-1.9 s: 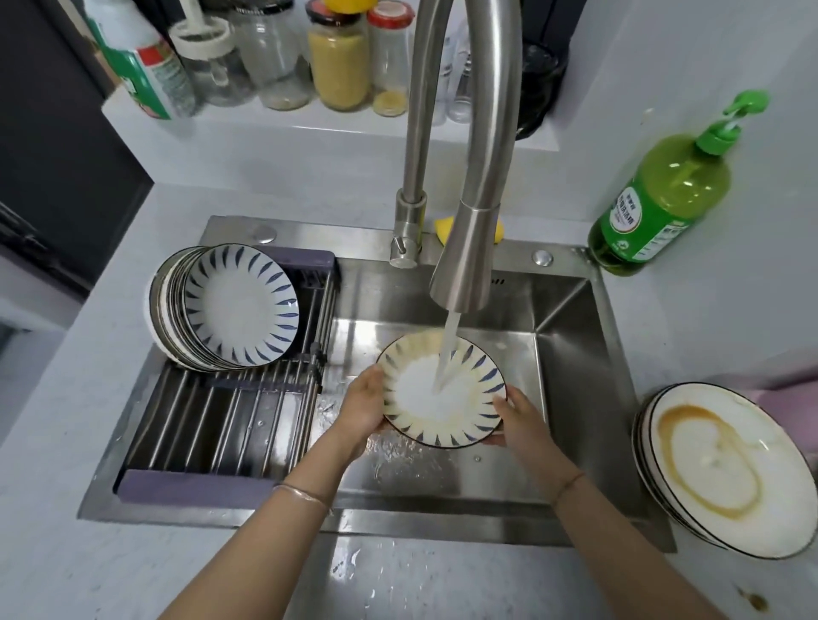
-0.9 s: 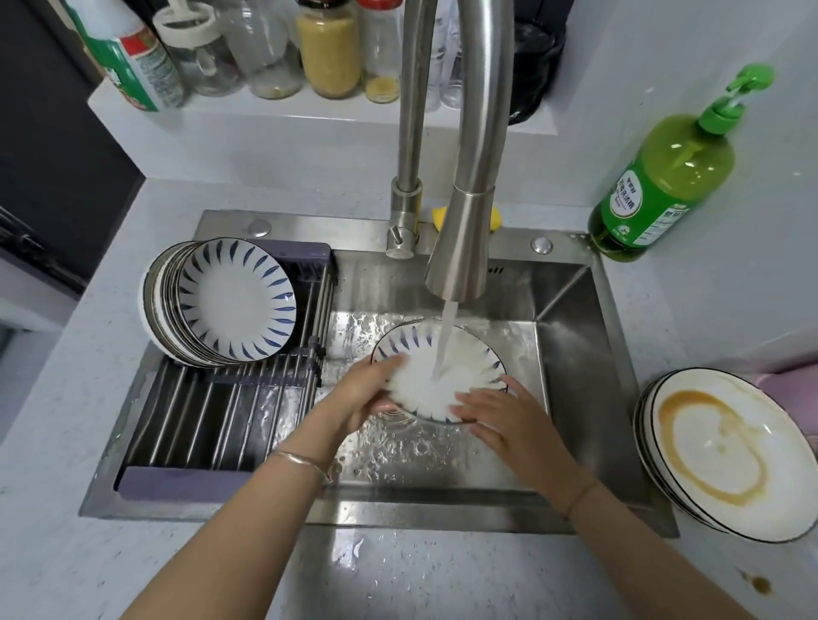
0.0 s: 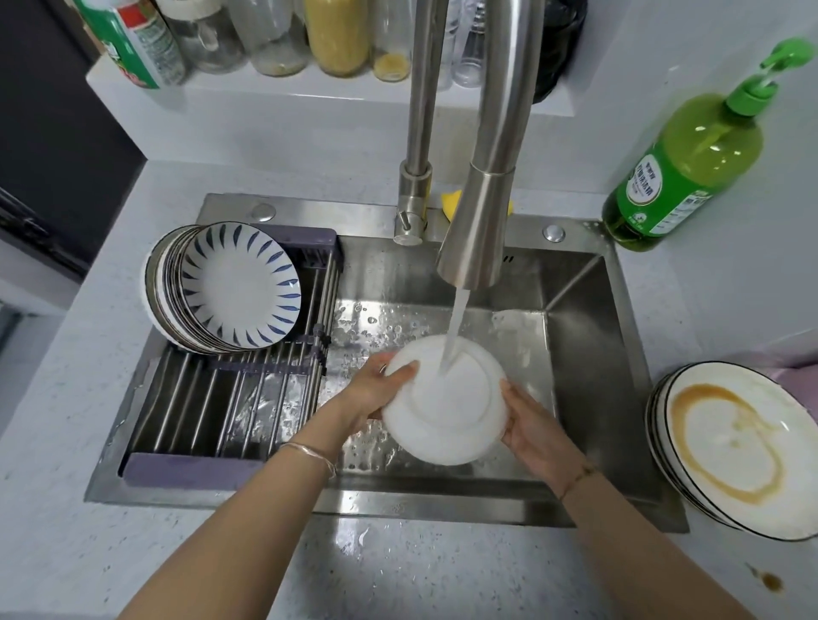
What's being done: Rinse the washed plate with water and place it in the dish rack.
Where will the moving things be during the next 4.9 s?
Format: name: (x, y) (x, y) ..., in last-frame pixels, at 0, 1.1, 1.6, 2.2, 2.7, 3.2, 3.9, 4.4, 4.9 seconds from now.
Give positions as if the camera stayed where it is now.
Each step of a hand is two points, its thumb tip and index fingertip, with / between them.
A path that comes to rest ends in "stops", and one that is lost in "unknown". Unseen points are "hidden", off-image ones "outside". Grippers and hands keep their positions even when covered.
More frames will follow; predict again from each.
white plate with blue petal rim: (445, 399) (462, 368) (448, 365) (463, 370) (448, 348) (454, 357) (425, 392) (390, 364) (268, 293)
left hand: (417, 362)/(402, 359) (436, 320)/(448, 344) (409, 352)/(424, 353) (410, 354)/(417, 351) (394, 327)/(408, 340) (397, 326)/(417, 350) (393, 354)/(382, 352) (341, 335)/(361, 357) (216, 324)/(156, 241)
right hand: (499, 380)/(483, 372) (469, 353)/(472, 335) (491, 360)/(492, 344) (514, 369)/(497, 369) (488, 372)/(507, 330) (471, 368)/(471, 381) (485, 381)/(465, 376) (410, 339)/(397, 335) (241, 250)/(244, 253)

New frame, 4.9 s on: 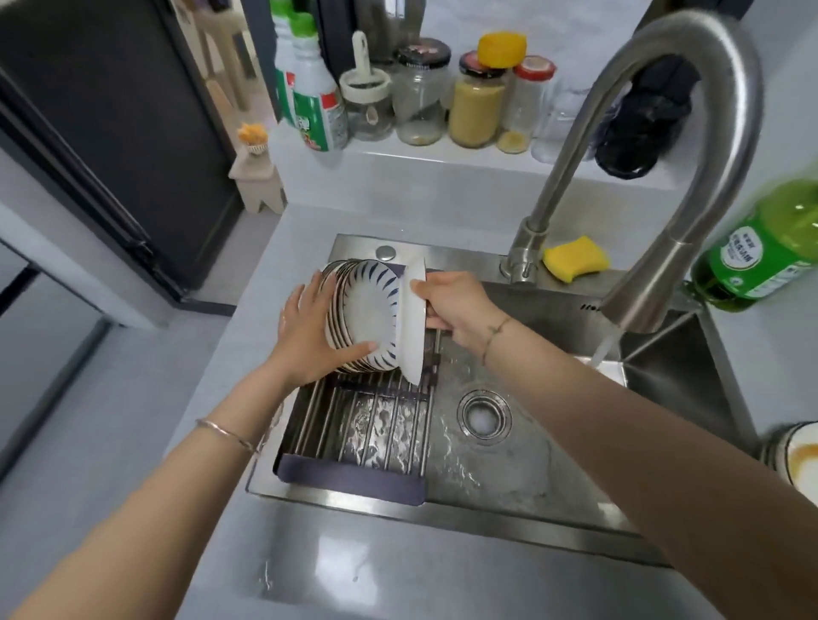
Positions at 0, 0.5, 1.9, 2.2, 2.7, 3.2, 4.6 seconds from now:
white plate with blue petal rim: (413, 322) (381, 319) (377, 313) stops
plain white plate with black rim: (805, 463) (805, 463) (805, 463) outside outside (627, 414) (565, 392)
left hand: (382, 345)/(331, 272) (375, 353)/(315, 282) (760, 468)/(729, 461) outside/(785, 457) outside/(808, 436) (587, 388)/(586, 392) (504, 372)/(510, 371)
right hand: (409, 285)/(408, 287) (350, 281)/(361, 292) outside outside outside (701, 444)/(696, 447) (643, 390)/(624, 398)

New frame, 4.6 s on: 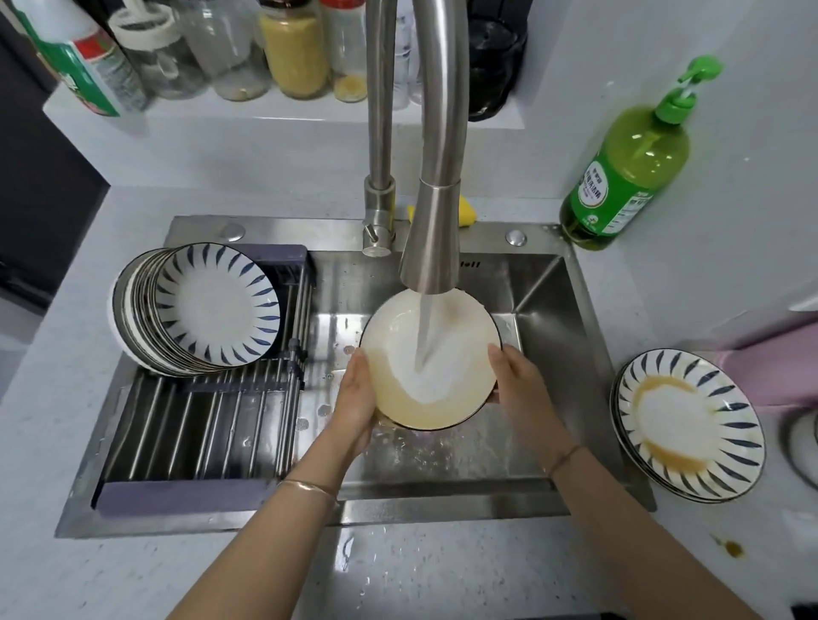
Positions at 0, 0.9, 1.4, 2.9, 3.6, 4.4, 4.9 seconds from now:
plain white plate with black rim: (429, 358) (433, 354) (422, 371) (455, 395) (413, 375) (435, 365) (433, 364)
left hand: (361, 348)/(376, 345) (370, 338)/(384, 344) (374, 344)/(389, 360) (401, 358)/(407, 364) (407, 330)/(422, 355) (370, 358)/(402, 362) (370, 345)/(383, 336)
right hand: (492, 346)/(477, 357) (457, 415)/(453, 362) (447, 354)/(438, 360) (517, 371)/(492, 372) (412, 391)/(414, 370) (490, 351)/(480, 354) (471, 397)/(484, 374)

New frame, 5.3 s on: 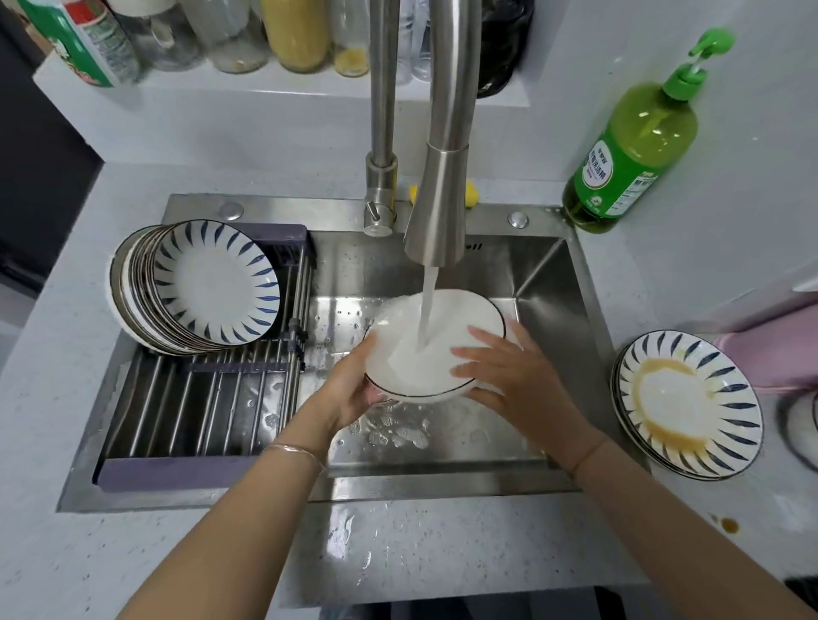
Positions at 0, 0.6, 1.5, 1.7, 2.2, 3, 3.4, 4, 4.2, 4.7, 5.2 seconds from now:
plain white plate with black rim: (435, 344) (404, 368) (352, 320) (307, 280) (243, 276) (230, 281) (223, 280) stops
white plate with blue petal rim: (689, 403) (689, 403) (689, 403) (689, 403) (689, 403) (689, 403) (689, 403) (660, 391) (651, 389) (658, 387) (531, 349)
left hand: (378, 334)/(399, 341) (368, 329)/(372, 347) (294, 307)/(312, 322) (205, 273)/(211, 258) (179, 329)/(122, 247) (170, 303)/(141, 265) (364, 342)/(363, 338) (657, 396)/(628, 374) (660, 392)/(645, 367) (647, 394)/(631, 369) (484, 338)/(500, 340)
right hand: (460, 393)/(455, 370) (447, 352)/(432, 351) (360, 284)/(346, 288) (275, 236)/(283, 242) (164, 242)/(202, 254) (213, 276)/(220, 276) (483, 378)/(481, 372) (744, 436)/(771, 457) (735, 426)/(763, 449) (775, 424)/(780, 446) (632, 369)/(628, 350)

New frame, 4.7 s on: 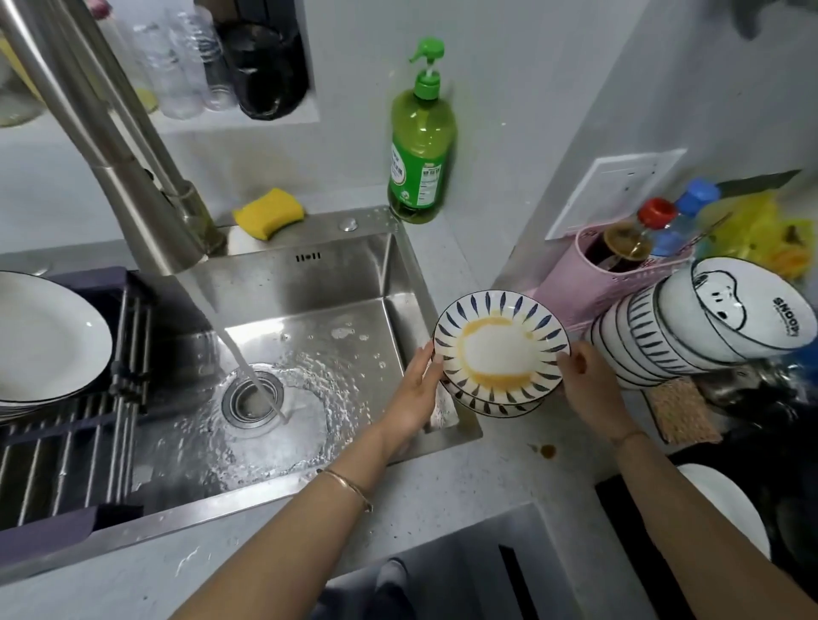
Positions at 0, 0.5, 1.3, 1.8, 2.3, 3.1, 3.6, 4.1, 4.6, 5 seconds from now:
white plate with blue petal rim: (501, 348) (377, 338) (261, 351) (280, 367) (282, 357) (269, 362) (267, 392) (298, 397) (253, 383) (308, 393)
left hand: (443, 352)/(439, 334) (292, 336)/(316, 335) (167, 350)/(200, 348) (188, 343)/(205, 326) (203, 365)/(232, 368) (198, 359)/(222, 370) (199, 367)/(227, 378) (240, 377)/(234, 377) (181, 372)/(188, 382) (221, 370)/(238, 382)
right hand: (560, 353)/(566, 371) (431, 334)/(427, 318) (291, 324)/(287, 316) (315, 372)/(312, 360) (302, 328)/(301, 313) (252, 392)/(258, 380) (279, 354)/(271, 361) (322, 361)/(310, 364) (277, 343)/(270, 334) (335, 354)/(323, 348)

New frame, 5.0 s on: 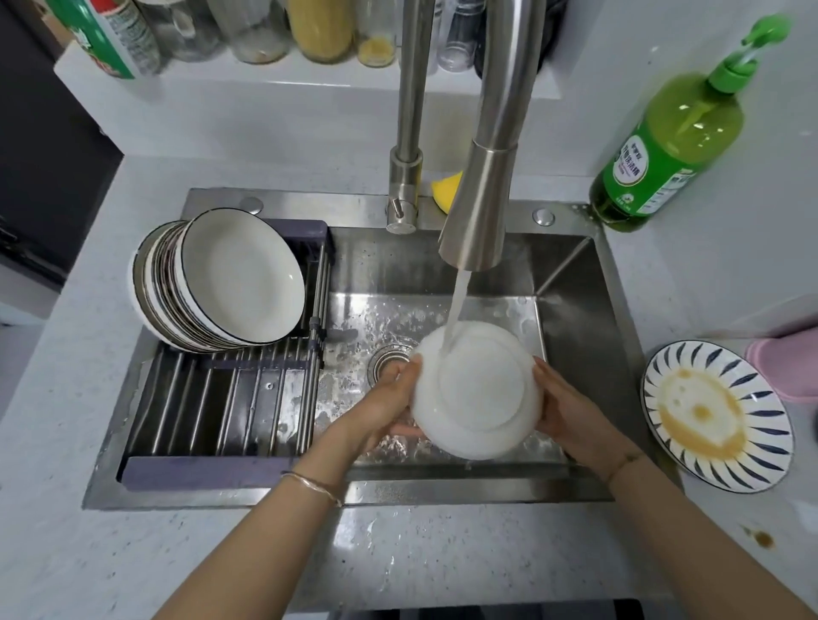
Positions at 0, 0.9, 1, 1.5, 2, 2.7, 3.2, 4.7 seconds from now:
white plate with blue petal rim: (476, 390) (439, 351) (443, 353) (462, 353) (442, 345) (435, 356) (424, 369) (240, 279)
left hand: (422, 354)/(426, 367) (408, 347)/(423, 344) (404, 334)/(422, 335) (413, 355)/(419, 349) (396, 333)/(401, 334) (386, 313)/(415, 346) (391, 331)/(387, 335) (216, 331)/(168, 246)
right hand: (533, 365)/(514, 353) (470, 356)/(462, 344) (499, 341)/(501, 320) (513, 344)/(502, 341) (486, 376)/(486, 353) (454, 384)/(451, 380) (479, 346)/(454, 345) (221, 243)/(227, 260)

